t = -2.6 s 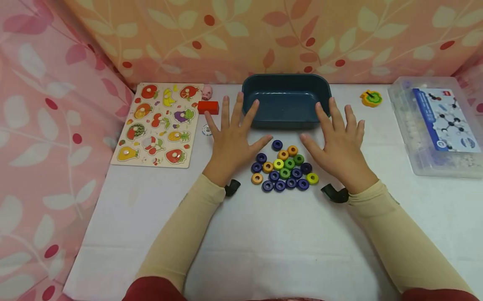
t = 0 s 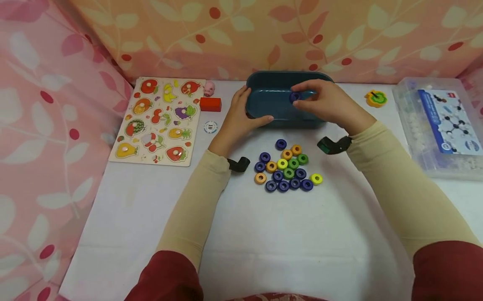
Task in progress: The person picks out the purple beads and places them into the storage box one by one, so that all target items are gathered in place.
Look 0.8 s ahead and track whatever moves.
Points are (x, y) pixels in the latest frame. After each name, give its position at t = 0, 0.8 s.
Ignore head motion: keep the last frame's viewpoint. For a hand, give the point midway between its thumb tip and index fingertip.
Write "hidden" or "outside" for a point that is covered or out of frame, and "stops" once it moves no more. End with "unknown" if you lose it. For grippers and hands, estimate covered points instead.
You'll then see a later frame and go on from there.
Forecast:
purple ring bead: (294, 98) (275, 95)
right hand: (292, 97) (278, 82)

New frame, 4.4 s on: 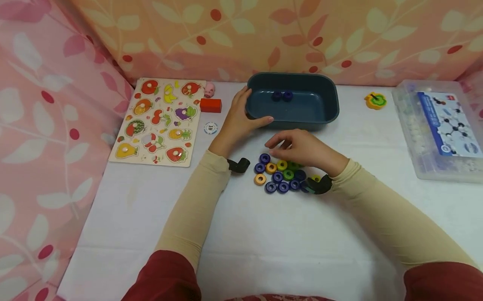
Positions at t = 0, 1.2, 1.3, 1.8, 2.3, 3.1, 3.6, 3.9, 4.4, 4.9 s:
purple ring bead: (265, 159) (290, 112) (298, 103) (301, 97) stops
purple ring bead: (260, 168) (260, 168) (260, 168) (260, 168) (260, 168) (259, 166) (265, 155) (268, 151) (303, 102) (305, 101)
right hand: (269, 150) (285, 115) (295, 100) (299, 89) (298, 103) (254, 170) (258, 158) (263, 152) (298, 101) (303, 97)

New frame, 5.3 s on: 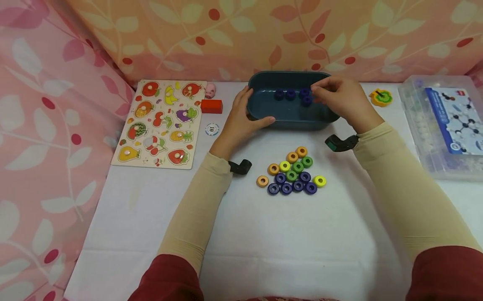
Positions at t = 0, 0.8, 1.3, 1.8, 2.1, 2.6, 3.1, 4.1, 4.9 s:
purple ring bead: (310, 188) (310, 188) (311, 191) (308, 193) (311, 173) (303, 103) (295, 102) stops
right hand: (311, 88) (311, 181) (308, 192) (307, 194) (308, 173) (301, 98) (294, 94) (306, 177) (304, 179)

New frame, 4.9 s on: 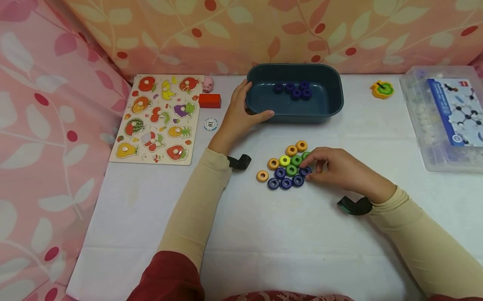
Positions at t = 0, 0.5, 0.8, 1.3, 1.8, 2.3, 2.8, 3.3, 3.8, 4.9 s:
purple ring bead: (305, 171) (295, 138) (283, 137) (263, 136) (245, 134) (255, 136) (283, 129) (284, 93) stops
right hand: (304, 174) (303, 130) (287, 128) (262, 142) (254, 150) (257, 154) (286, 137) (282, 93) (289, 85) (295, 188)

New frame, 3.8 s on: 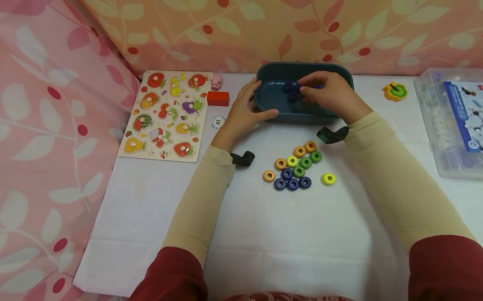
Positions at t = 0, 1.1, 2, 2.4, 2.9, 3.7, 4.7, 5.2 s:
purple ring bead: (305, 182) (305, 186) (315, 99) (311, 107) stops
purple ring bead: (293, 184) (293, 184) (293, 184) (293, 184) (293, 184) (293, 187) (302, 106) (277, 108)
right hand: (299, 85) (302, 190) (313, 97) (313, 91) (302, 166) (289, 193) (301, 103) (300, 106)

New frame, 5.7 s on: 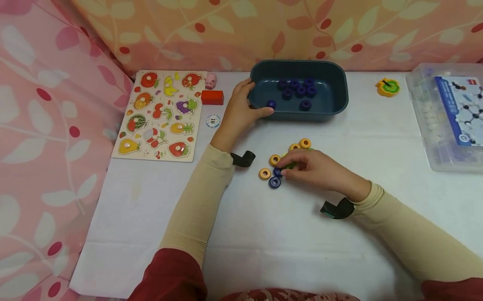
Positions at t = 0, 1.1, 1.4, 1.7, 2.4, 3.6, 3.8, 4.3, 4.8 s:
purple ring bead: (278, 171) (284, 182) (291, 163) (304, 95) (295, 100) (295, 100) (295, 100) hidden hidden
purple ring bead: (275, 182) (275, 182) (275, 182) (275, 182) (275, 182) (277, 179) (295, 135) (286, 92) (280, 92)
right hand: (279, 171) (280, 187) (289, 165) (298, 99) (302, 96) (275, 183) (293, 139) (284, 90) (277, 89)

